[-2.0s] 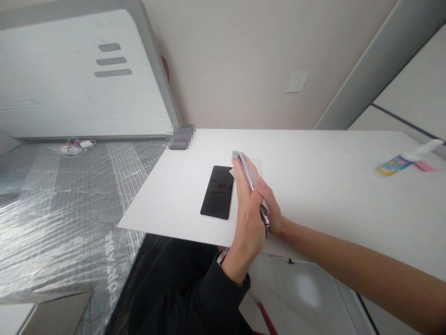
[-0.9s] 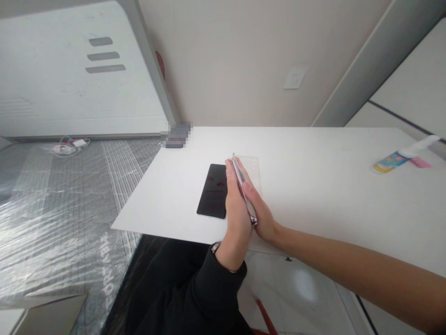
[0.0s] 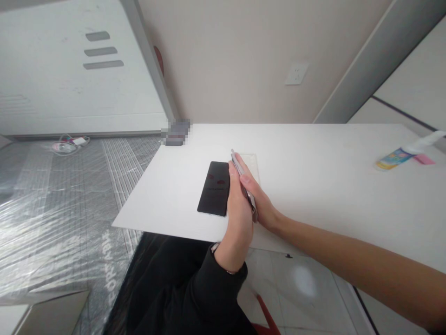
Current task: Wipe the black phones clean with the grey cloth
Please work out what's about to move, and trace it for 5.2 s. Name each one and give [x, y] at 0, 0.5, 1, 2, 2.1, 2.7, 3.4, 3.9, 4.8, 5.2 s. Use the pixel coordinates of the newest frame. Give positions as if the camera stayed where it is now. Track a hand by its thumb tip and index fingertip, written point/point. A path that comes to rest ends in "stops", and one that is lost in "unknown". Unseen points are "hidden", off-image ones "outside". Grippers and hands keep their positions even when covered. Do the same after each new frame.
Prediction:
black smartphone with silver-pink edges: [245, 185] [250, 180] [246, 183] [240, 172] [238, 173] [231, 176] [207, 169] [239, 169] [249, 166] [248, 179]
grey cloth: [240, 171] [237, 160] [236, 162] [229, 186] [228, 189] [219, 188] [207, 188] [206, 180] [219, 182] [228, 192]
left hand: [229, 169]/[232, 157] [238, 169]/[229, 156] [240, 175]/[226, 154] [228, 169]/[225, 159] [226, 169]/[236, 162] [221, 172]/[226, 167] [205, 170]/[208, 162] [191, 162]/[214, 154] [211, 164]/[223, 161] [225, 173]/[234, 173]
right hand: [238, 171]/[234, 152] [247, 165]/[230, 150] [246, 175]/[231, 149] [239, 161]/[235, 159] [237, 162]/[236, 157] [246, 156]/[240, 152] [224, 175]/[232, 183] [253, 150]/[253, 156] [259, 146]/[255, 151] [249, 151]/[245, 157]

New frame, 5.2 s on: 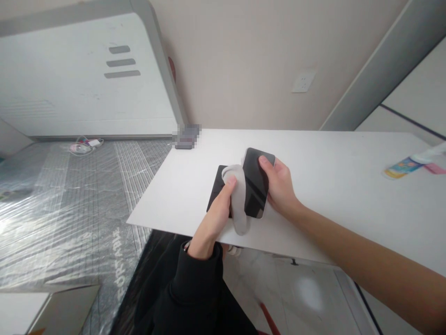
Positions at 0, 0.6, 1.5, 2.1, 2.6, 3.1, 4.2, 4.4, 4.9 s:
black smartphone with silver-pink edges: [256, 182] [258, 195] [257, 193] [234, 176] [236, 178] [238, 189] [240, 184] [239, 184] [240, 194]
grey cloth: [237, 195] [248, 198] [240, 197] [221, 183] [213, 186] [215, 191] [219, 183] [219, 182] [215, 183]
left hand: [234, 176]/[242, 177] [255, 184]/[254, 195] [258, 192]/[250, 189] [237, 180]/[224, 171] [217, 171]/[215, 173] [222, 175]/[222, 182] [229, 182]/[223, 178] [219, 173]/[216, 175] [218, 176]/[214, 172]
right hand: [258, 156]/[253, 161] [257, 164]/[245, 178] [257, 155]/[243, 171] [236, 174]/[230, 170] [238, 172]/[244, 178] [235, 179]/[238, 182] [239, 172]/[243, 177] [239, 171]/[237, 180] [238, 181]/[220, 199]

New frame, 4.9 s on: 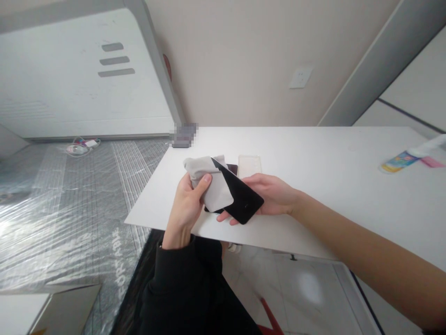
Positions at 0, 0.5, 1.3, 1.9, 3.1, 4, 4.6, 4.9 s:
black smartphone with silver-pink edges: [237, 192] [236, 186] [236, 187] [235, 188] [231, 186] [224, 186] stops
grey cloth: [211, 181] [209, 181] [205, 179] [208, 180] [200, 181] [198, 174] [199, 170] [199, 170]
left hand: [214, 174]/[211, 170] [207, 172]/[208, 168] [215, 182]/[210, 172] [203, 168]/[207, 166] [202, 169]/[210, 166] [199, 166]/[206, 164] [196, 163]/[214, 154] [198, 164]/[214, 156]
right hand: [235, 179]/[217, 197] [234, 171]/[217, 186] [234, 191]/[221, 182] [230, 198]/[220, 183] [232, 175]/[217, 178] [237, 213]/[218, 167] [228, 208]/[221, 164] [232, 204]/[222, 170]

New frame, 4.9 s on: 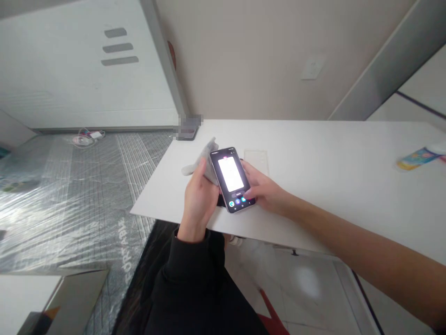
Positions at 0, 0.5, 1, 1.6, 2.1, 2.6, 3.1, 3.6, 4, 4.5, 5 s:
black smartphone with silver-pink edges: [233, 179] [227, 186] [228, 186] [228, 187] [228, 188] [228, 185] [224, 182] [227, 181] [224, 181] [236, 169] [231, 178]
grey cloth: [204, 162] [203, 159] [200, 162] [201, 158] [202, 157] [200, 156] [197, 157] [198, 158] [198, 158] [203, 163] [208, 173]
left hand: [203, 156]/[220, 147] [202, 157]/[207, 157] [216, 170]/[206, 170] [206, 159]/[211, 159] [203, 158]/[210, 156] [197, 156]/[211, 147] [187, 161]/[201, 144] [186, 162]/[201, 144] [184, 163]/[199, 146] [196, 159]/[202, 139] [192, 153]/[220, 147]
right hand: [238, 197]/[227, 163] [236, 205]/[221, 165] [239, 205]/[220, 164] [241, 209]/[217, 163] [243, 207]/[218, 166] [229, 201]/[228, 166] [219, 218]/[227, 170] [220, 211]/[236, 175] [220, 212]/[235, 174] [227, 195]/[244, 155] [229, 204]/[230, 162]

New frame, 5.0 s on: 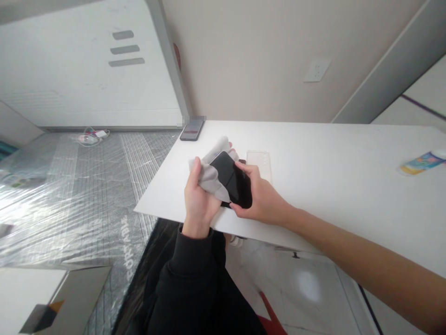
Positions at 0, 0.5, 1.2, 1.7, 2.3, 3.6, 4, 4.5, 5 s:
black smartphone with silver-pink edges: [233, 179] [236, 180] [237, 168] [235, 178] [234, 176] [236, 172] [235, 186] [238, 187] [235, 177]
grey cloth: [210, 173] [215, 177] [219, 180] [215, 183] [210, 180] [211, 177] [219, 174] [222, 178] [217, 170]
left hand: [195, 153]/[222, 148] [202, 150]/[227, 152] [220, 172]/[218, 166] [219, 163]/[221, 166] [219, 172]/[212, 165] [213, 170]/[211, 167] [223, 170]/[211, 158] [224, 174]/[222, 174] [220, 164]/[218, 165]
right hand: [230, 204]/[232, 163] [232, 204]/[233, 164] [233, 191]/[244, 153] [235, 200]/[232, 162] [236, 198]/[233, 160] [236, 194]/[231, 170] [235, 202]/[222, 172] [234, 202]/[235, 172] [230, 187]/[234, 185]

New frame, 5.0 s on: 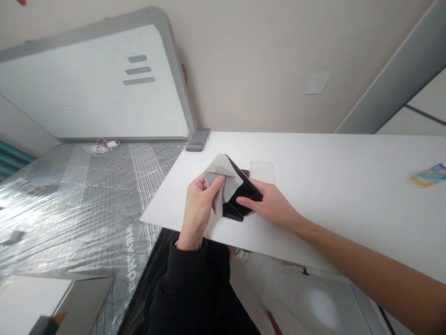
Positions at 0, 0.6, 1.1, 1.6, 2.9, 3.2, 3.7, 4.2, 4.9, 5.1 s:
black smartphone with silver-pink edges: [240, 188] [244, 186] [240, 196] [245, 194] [264, 190] [264, 187] [261, 188] [263, 186] [261, 176] [262, 173]
grey cloth: [222, 181] [224, 183] [219, 182] [246, 179] [217, 169] [217, 170] [216, 170] [216, 170] [235, 157] [235, 156]
clear phone case: [263, 174] [263, 174] [263, 174] [263, 174] [263, 174] [264, 176] [265, 180] [266, 184] [261, 171] [262, 168]
left hand: [226, 175]/[223, 175] [231, 178]/[227, 182] [229, 183]/[191, 153] [234, 173]/[229, 147] [253, 163]/[251, 158] [252, 166]/[250, 162] [253, 166]/[251, 164] [253, 165]/[251, 163] [250, 154]/[250, 152] [250, 153]/[249, 150]
right hand: [235, 198]/[239, 195] [239, 200]/[242, 196] [242, 205]/[234, 194] [237, 206]/[226, 181] [262, 203]/[269, 178] [256, 205]/[267, 177] [258, 208]/[264, 183] [257, 204]/[273, 169] [261, 199]/[263, 187] [267, 191]/[269, 184]

